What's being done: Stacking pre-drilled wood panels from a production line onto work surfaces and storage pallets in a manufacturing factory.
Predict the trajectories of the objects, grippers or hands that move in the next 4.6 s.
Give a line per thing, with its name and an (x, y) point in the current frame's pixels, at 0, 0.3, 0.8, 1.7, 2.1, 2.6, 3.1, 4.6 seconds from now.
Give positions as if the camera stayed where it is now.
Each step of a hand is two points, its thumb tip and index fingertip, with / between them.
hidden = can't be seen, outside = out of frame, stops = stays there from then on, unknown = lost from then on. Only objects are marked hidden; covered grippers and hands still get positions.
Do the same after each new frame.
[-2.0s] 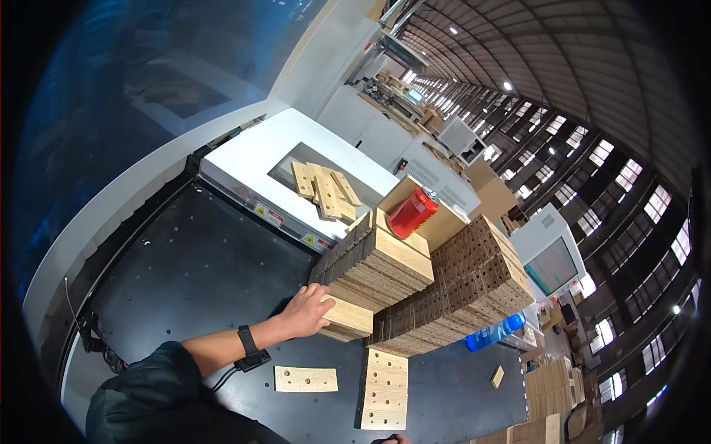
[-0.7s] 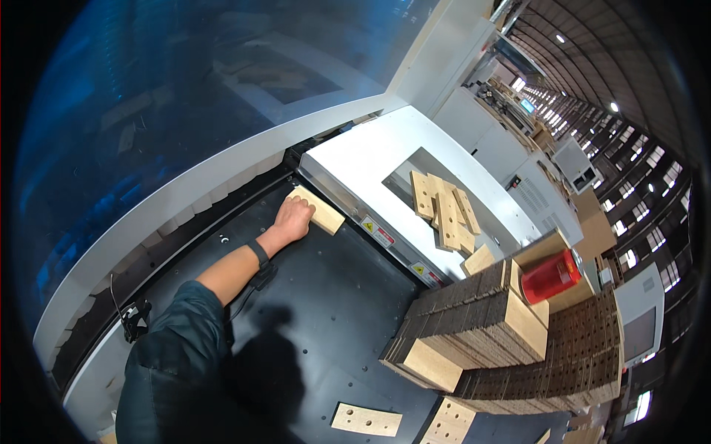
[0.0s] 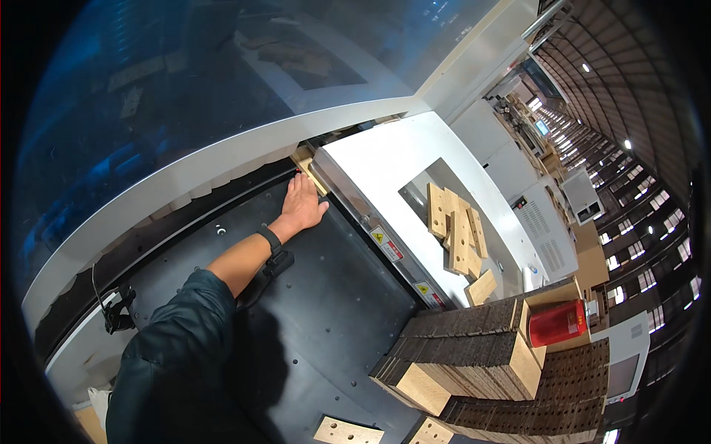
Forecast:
drilled wood panel: (349, 432) (349, 432) (349, 432) (349, 432) (349, 432) (349, 432) (350, 427) outside
left hand: (325, 205)/(310, 179) (323, 203)/(305, 177) (325, 203)/(308, 176) (309, 201)/(304, 181) (301, 266)/(305, 252) (314, 387)/(326, 372) (313, 424)/(334, 410) outside

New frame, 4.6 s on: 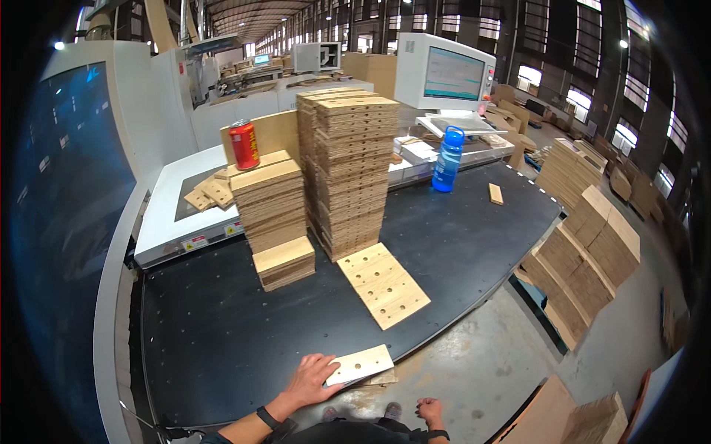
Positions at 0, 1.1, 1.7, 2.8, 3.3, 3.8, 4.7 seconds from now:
drilled wood panel: (358, 365) (415, 324) stops
left hand: (342, 386)/(339, 365) (398, 348)/(392, 333) (399, 347)/(391, 332) (393, 347)/(383, 334) (344, 416)/(343, 421) (341, 400)/(338, 405) (360, 389)/(354, 391)
right hand: (421, 402)/(417, 403) (451, 403)/(446, 402) (446, 402)/(442, 401) (454, 405)/(452, 407) (472, 418)/(470, 423) (468, 399)/(466, 402) (463, 437)/(460, 440)

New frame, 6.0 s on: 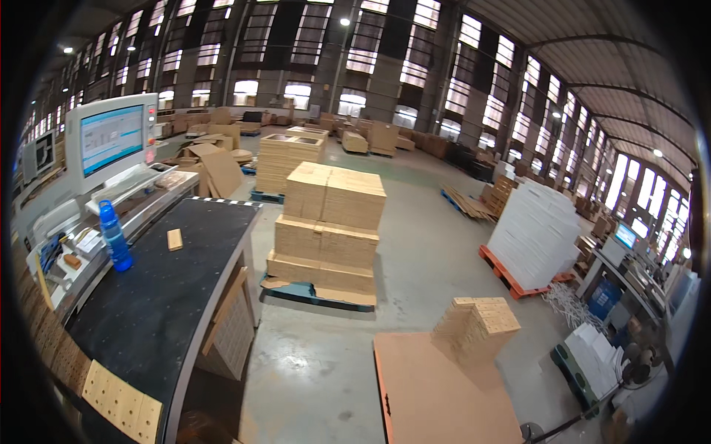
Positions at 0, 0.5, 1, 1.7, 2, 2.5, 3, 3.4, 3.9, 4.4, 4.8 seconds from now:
left hand: outside (260, 442)/outside (268, 434)/(265, 439) (255, 429)/(250, 435) (252, 432)/(246, 438) (241, 439)/outside outside outside (247, 439)/(246, 442) (246, 439)/(246, 443) (239, 431)/(240, 434)

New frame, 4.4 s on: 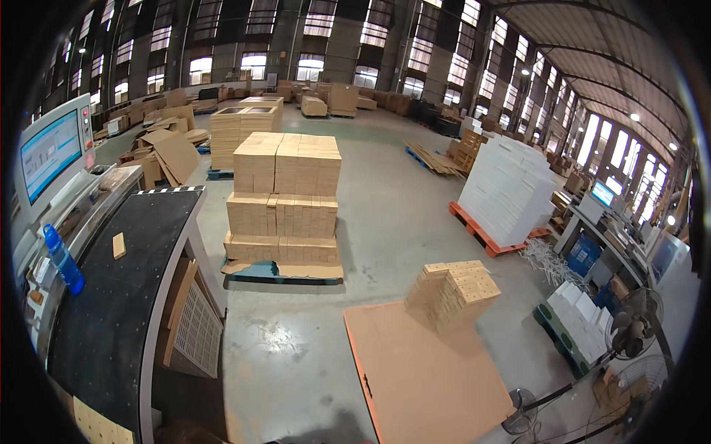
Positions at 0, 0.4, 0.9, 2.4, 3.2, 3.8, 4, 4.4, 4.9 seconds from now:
left hand: outside (221, 438)/(223, 441) (199, 413)/(201, 412) (134, 350)/(130, 346) (164, 260)/(161, 255) (164, 246)/(161, 243) (175, 224)/(173, 221) (173, 229)/(169, 228) (172, 229)/(169, 229)
right hand: outside (345, 442)/(347, 443) (340, 435)/(342, 440) (332, 363)/(332, 362) (306, 281)/(305, 285) (319, 282)/(320, 283) (312, 263)/(313, 263) (299, 253)/(300, 253) (298, 251)/(299, 252)

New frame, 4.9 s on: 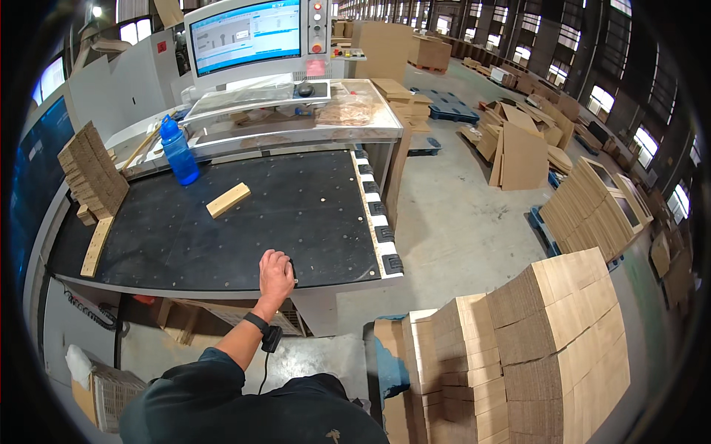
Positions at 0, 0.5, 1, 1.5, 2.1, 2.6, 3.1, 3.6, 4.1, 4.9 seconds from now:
left hand: (288, 264)/(287, 259) (399, 352)/(409, 341) (270, 242)/(260, 236) (408, 328)/(414, 320) (332, 260)/(326, 249) stops

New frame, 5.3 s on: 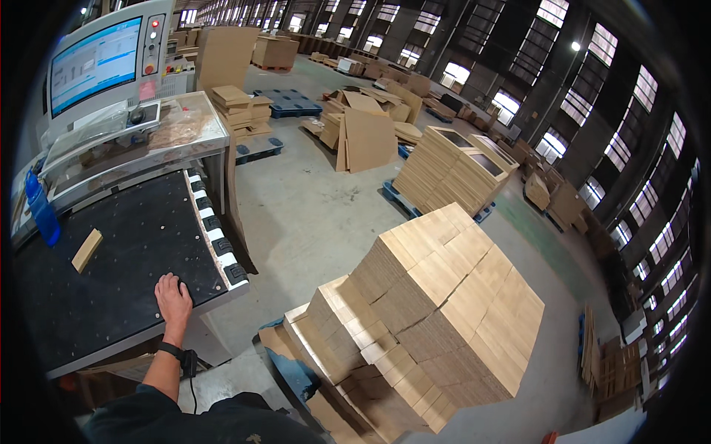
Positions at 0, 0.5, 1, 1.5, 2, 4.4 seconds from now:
right hand: outside (350, 438)/(349, 443) (354, 432)/(354, 437) (363, 433)/(362, 437) (366, 433)/(364, 437) unknown

